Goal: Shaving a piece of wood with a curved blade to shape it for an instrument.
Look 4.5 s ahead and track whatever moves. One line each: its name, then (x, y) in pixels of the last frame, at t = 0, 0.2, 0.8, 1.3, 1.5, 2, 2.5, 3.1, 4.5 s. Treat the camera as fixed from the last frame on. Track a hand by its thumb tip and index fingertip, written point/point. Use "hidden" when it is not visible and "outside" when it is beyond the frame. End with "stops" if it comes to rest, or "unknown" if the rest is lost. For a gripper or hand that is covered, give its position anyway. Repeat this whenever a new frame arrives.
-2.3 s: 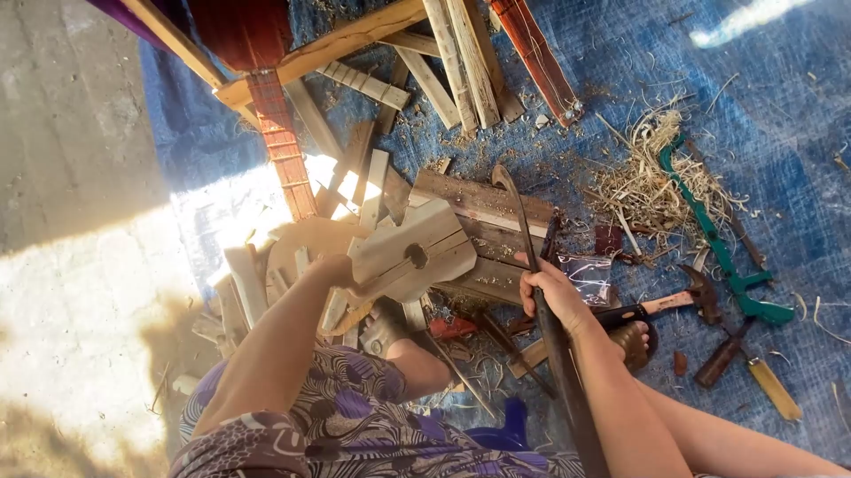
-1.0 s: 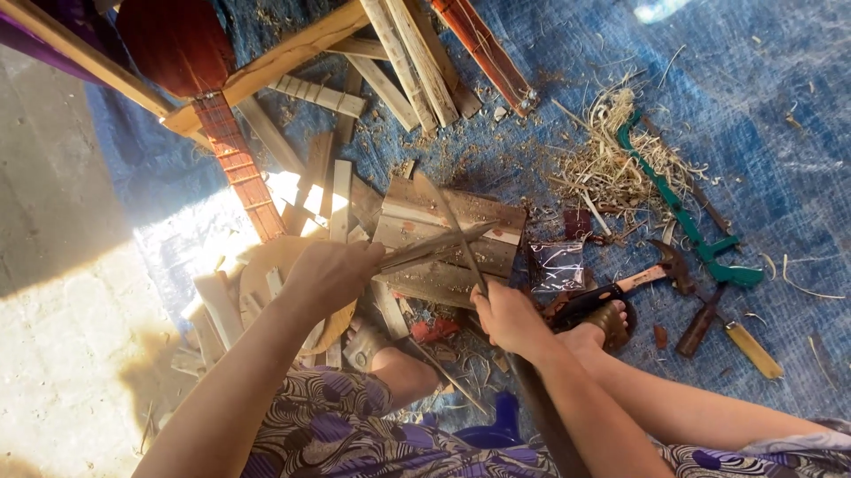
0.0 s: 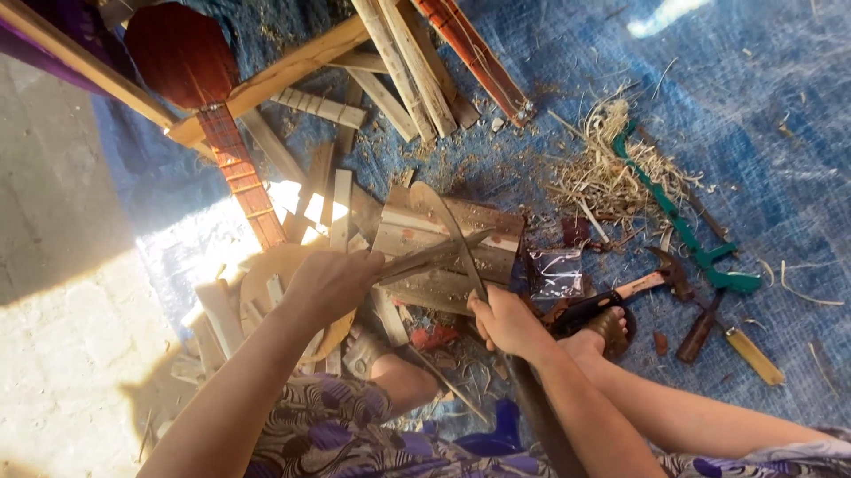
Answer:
long-handled curved blade: (484, 295) (508, 295) (485, 297) (483, 300) (497, 292) stops
right hand: (470, 303)/(472, 320) (486, 304)/(488, 331) (470, 308)/(481, 323) (475, 307)/(473, 313) (484, 298)/(476, 306) (491, 306)/(486, 316) (491, 304)/(483, 309) (489, 304)/(481, 315) (491, 306)/(482, 319)

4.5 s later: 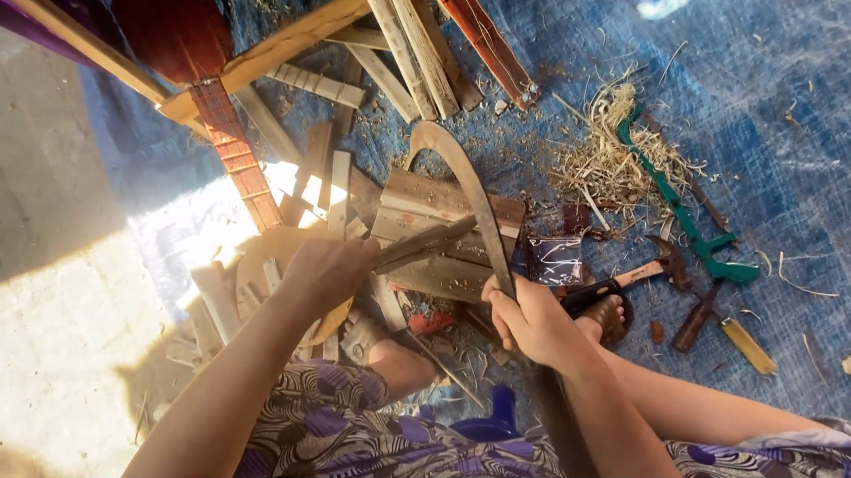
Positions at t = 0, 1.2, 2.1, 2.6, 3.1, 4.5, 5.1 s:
long-handled curved blade: (505, 281) (500, 275) (519, 272) (488, 281) (478, 277) (523, 268) (531, 264)
guitar-shaped wooden panel with sound hole: (418, 244) (418, 243) (427, 246) (425, 247) (418, 247) (433, 242) (435, 239)
left hand: (355, 263)/(367, 260) (365, 259)/(367, 256) (388, 269)/(376, 265) (391, 269)/(379, 262) (388, 269)/(373, 262) (396, 258)/(383, 252) (396, 256)/(383, 255)
right hand: (493, 292)/(484, 305) (493, 268)/(481, 295) (504, 270)/(493, 295) (476, 277)/(468, 303) (473, 279)/(462, 304) (511, 274)/(495, 282) (518, 262)/(501, 280)

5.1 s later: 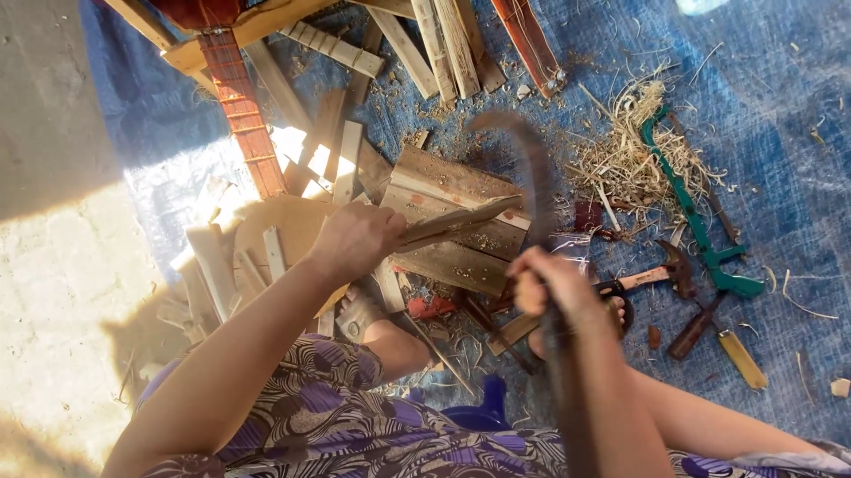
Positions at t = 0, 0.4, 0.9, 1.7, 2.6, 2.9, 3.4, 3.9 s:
long-handled curved blade: (544, 258) (565, 251) (512, 270) (521, 269) (549, 272) (540, 271) (538, 272) (532, 273)
guitar-shaped wooden panel with sound hole: (447, 223) (445, 225) (444, 226) (449, 217) (417, 214) (424, 211) (428, 215) (431, 220)
left hand: (405, 237)/(392, 234) (403, 237)/(389, 237) (409, 237)/(398, 235) (407, 226)/(390, 224) (358, 245)/(355, 205) (357, 202)/(363, 180) (367, 236)/(373, 191) (371, 247)/(372, 203)
right hand: (530, 254)/(511, 272) (556, 250)/(534, 266) (494, 270)/(480, 293) (504, 277)/(500, 286) (525, 276)/(519, 269) (517, 279)/(511, 273) (513, 279)/(510, 273) (508, 282)/(504, 275)

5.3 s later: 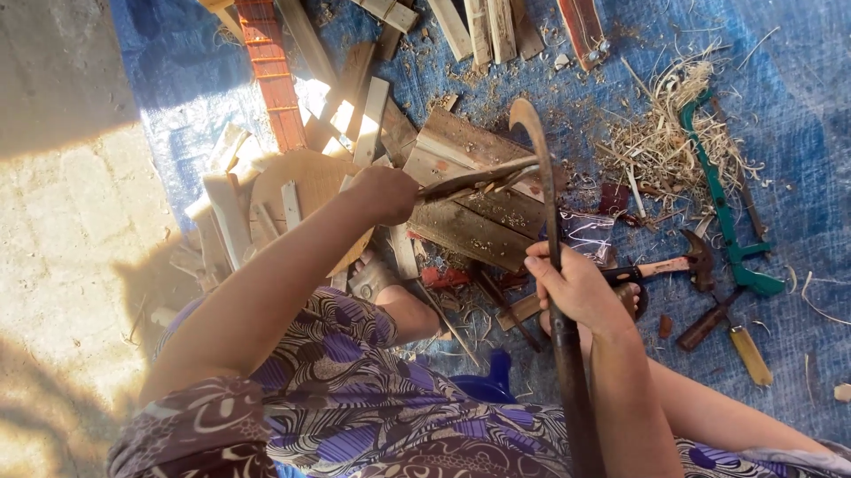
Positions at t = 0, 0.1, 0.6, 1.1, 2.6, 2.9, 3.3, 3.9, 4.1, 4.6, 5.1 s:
long-handled curved blade: (555, 255) (547, 267) (527, 261) (538, 263) (569, 261) (528, 266) (523, 270) (533, 262) (552, 269) (539, 276) (547, 277)
guitar-shaped wooden panel with sound hole: (468, 182) (468, 183) (480, 196) (478, 201) (481, 199) (471, 191) (480, 190) (496, 197) stops
left hand: (397, 203)/(396, 205) (400, 204)/(401, 205) (408, 200)/(406, 207) (411, 206)/(408, 214) (423, 213)/(417, 211) (404, 203)/(402, 209) (450, 203)/(436, 195) (470, 197)/(461, 201) (467, 197)/(461, 200) (456, 196)/(459, 197) (461, 201)/(461, 203)
right hand: (528, 262)/(527, 258) (520, 273)/(520, 266) (514, 262)/(507, 263) (526, 266)/(519, 262) (538, 273)/(537, 267) (518, 278)/(509, 275) (515, 282)/(505, 278) (532, 272)/(526, 267) (543, 279)/(527, 274) (530, 290)/(529, 289) (539, 290)/(521, 279)

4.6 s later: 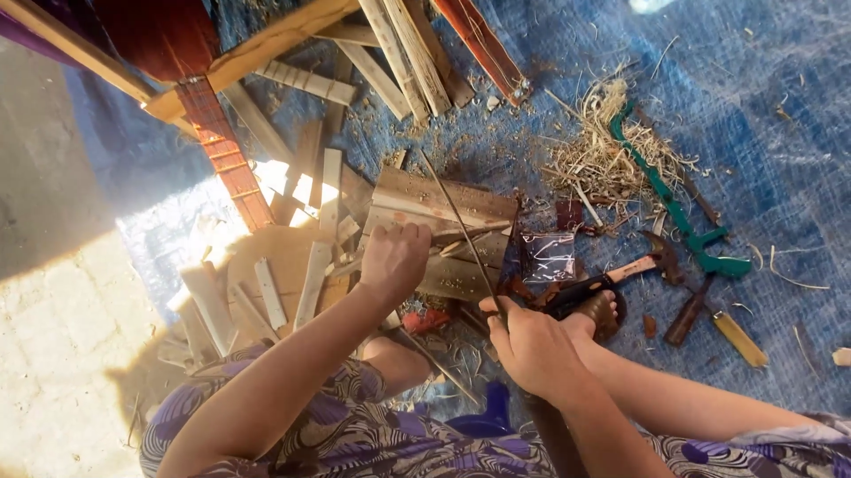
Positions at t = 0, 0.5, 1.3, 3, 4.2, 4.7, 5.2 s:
long-handled curved blade: (499, 305) (503, 306) (498, 304) hidden (523, 193) (377, 140) (429, 127)
guitar-shaped wooden panel with sound hole: (447, 239) (447, 237) (447, 235) (305, 164) (347, 112) (355, 126) (333, 103)
left hand: (413, 244)/(416, 244) (417, 247)/(417, 250) (410, 245)/(415, 248) (307, 160)/(320, 150) (322, 125)/(331, 128) (327, 124)/(336, 127) (298, 112)/(312, 114)

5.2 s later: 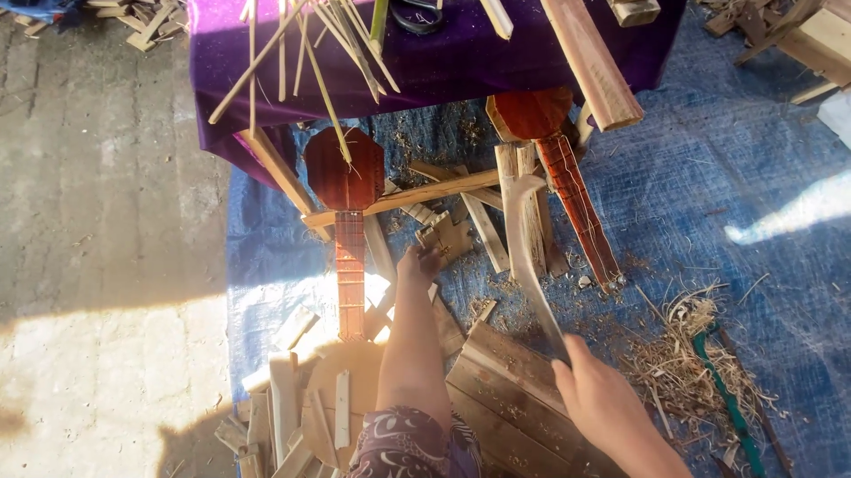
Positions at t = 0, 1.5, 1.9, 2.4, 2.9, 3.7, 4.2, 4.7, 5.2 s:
long-handled curved blade: (558, 343) hidden outside outside outside outside outside outside outside
round wooden panel with braces: (343, 396) (343, 396) (369, 403) (377, 403) (540, 389) (563, 431) (561, 445) (543, 437) (546, 434)
left hand: (416, 248)/(425, 250) (328, 421)/(293, 427) (348, 411)/(317, 401) (361, 384)/(354, 394) (502, 374)/(501, 374) (548, 433)/(525, 417) (539, 447)/(536, 432) (508, 413)/(500, 416) (508, 407)/(507, 410)

